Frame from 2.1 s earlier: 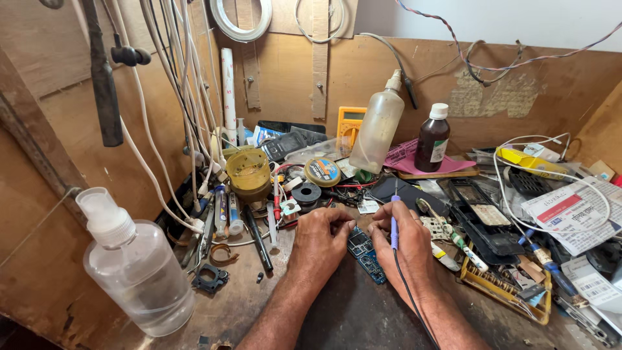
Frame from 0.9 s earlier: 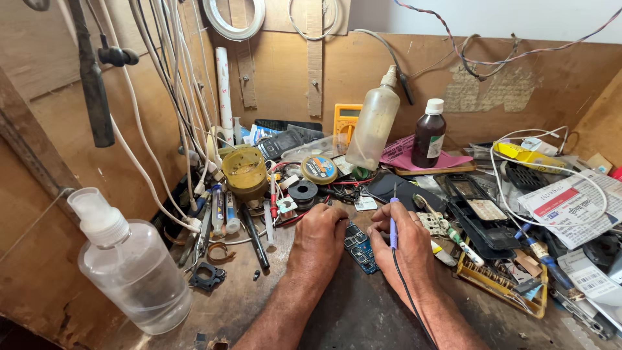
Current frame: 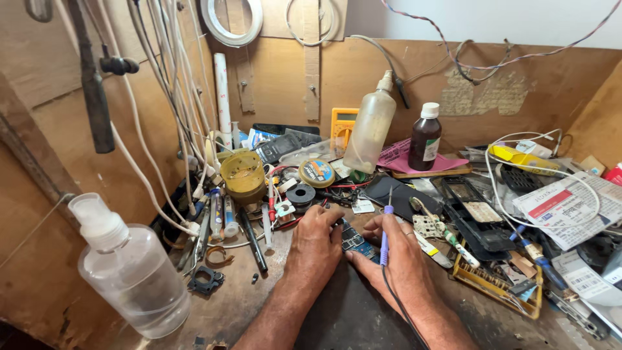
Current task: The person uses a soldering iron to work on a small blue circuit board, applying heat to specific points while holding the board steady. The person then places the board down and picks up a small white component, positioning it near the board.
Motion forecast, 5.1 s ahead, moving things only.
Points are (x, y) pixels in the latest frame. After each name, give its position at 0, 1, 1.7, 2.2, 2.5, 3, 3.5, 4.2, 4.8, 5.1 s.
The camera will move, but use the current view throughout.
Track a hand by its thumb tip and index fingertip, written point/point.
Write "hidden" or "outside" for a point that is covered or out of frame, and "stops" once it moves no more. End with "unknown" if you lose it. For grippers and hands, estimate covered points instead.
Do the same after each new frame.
purple soldering iron: (386, 233) (393, 226) (393, 231) (392, 231) (391, 230) (392, 229) (399, 232) (396, 238) stops
right hand: (350, 257)/(369, 227) (380, 223)/(384, 213) (378, 225)/(380, 219) (376, 226)/(378, 218) (376, 226)/(378, 219) (376, 227)/(379, 215) (381, 228)/(383, 224) (377, 234)/(379, 233) stops

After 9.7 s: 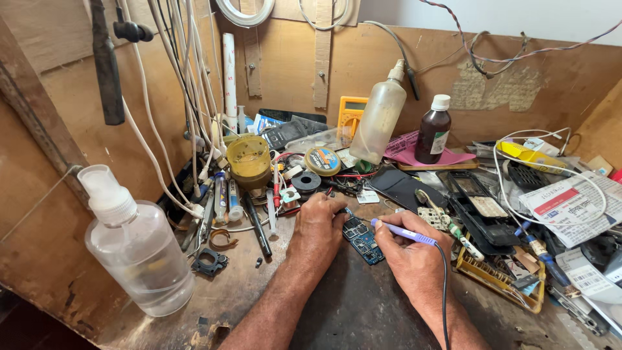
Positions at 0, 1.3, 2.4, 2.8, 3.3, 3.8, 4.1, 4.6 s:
right hand: (377, 226)/(381, 226) (377, 226)/(381, 226) (377, 227)/(380, 225) (378, 225)/(381, 225) (384, 218)/(387, 216) (385, 217)/(387, 213) (380, 223)/(382, 220) (375, 227)/(377, 224)

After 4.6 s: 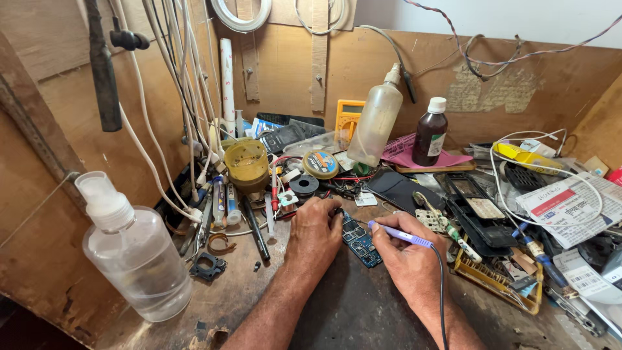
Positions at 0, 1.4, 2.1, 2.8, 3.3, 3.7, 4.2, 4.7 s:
purple soldering iron: (393, 231) (392, 232) (406, 223) (394, 221) (394, 221) (401, 222) (390, 214) (390, 216)
small white component with thin wire leads: hidden hidden hidden (351, 237) (353, 230) (327, 220) (333, 221) (337, 223)
left hand: (340, 215)/(338, 205) (336, 214)/(337, 202) (345, 205)/(346, 199) (348, 228)/(346, 227) (351, 226)/(346, 220) (345, 218)/(330, 210) (351, 226)/(335, 213) (351, 224)/(332, 211)
right hand: (373, 229)/(375, 227) (373, 229)/(376, 227) (392, 214)/(389, 203) (361, 227)/(368, 215) (362, 226)/(371, 218) (367, 226)/(379, 221) (359, 222)/(366, 216) (360, 221)/(371, 219)

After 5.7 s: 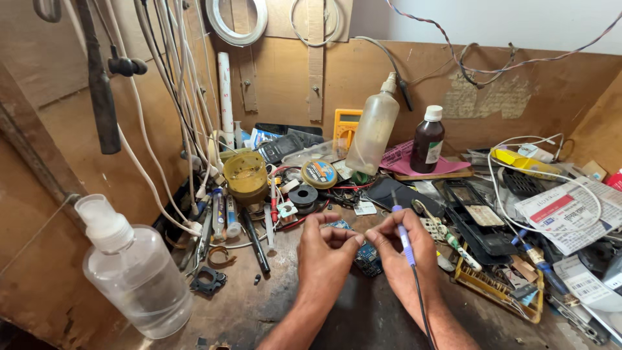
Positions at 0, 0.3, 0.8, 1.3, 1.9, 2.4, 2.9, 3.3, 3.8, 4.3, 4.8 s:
purple soldering iron: (402, 230) (428, 242) (405, 248) (401, 250) (397, 255) (394, 255) (396, 251) (411, 243) (478, 332) (439, 277) (404, 227)
left hand: (357, 237)/(336, 218) (356, 220)/(345, 199) (352, 220)/(337, 196) (349, 218)/(337, 197) (351, 219)/(336, 196) (349, 218)/(336, 197) (341, 219)/(323, 201) (331, 233)/(320, 219) (335, 237)/(333, 230) (332, 229)/(331, 221) (339, 230)/(336, 224)
right hand: (370, 232)/(384, 229) (414, 216)/(400, 209) (392, 246)/(393, 237) (388, 249)/(389, 237) (384, 253)/(384, 239) (383, 254)/(383, 239) (385, 250)/(385, 236) (398, 238)/(396, 226) (465, 322)/(461, 312) (486, 306)/(480, 284) (385, 221)/(377, 210)

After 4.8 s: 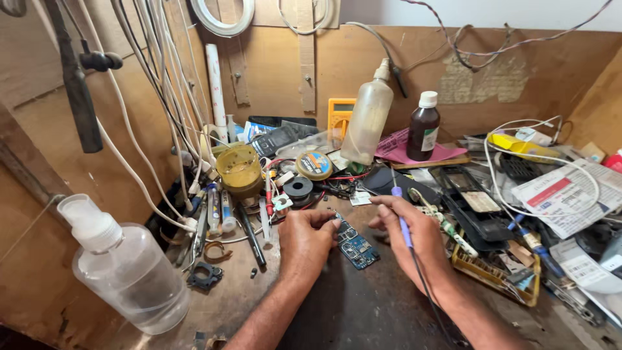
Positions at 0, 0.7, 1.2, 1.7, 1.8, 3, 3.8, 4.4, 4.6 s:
purple soldering iron: (401, 216) (397, 215) (396, 218) (397, 218) (397, 218) (414, 223) (418, 224) (419, 224) (416, 220)
left hand: (337, 221)/(334, 216) (331, 222)/(330, 211) (332, 216)/(331, 210) (336, 215)/(334, 205) (334, 216)/(334, 206) (337, 215)/(337, 207) (343, 213)/(339, 201) stops
right hand: (383, 210)/(374, 200) (370, 215)/(370, 203) (370, 218)/(369, 207) (371, 219)/(370, 207) (371, 219)/(370, 206) (397, 198)/(383, 185) (402, 198)/(387, 185) (403, 199)/(388, 186) (412, 199)/(391, 186)

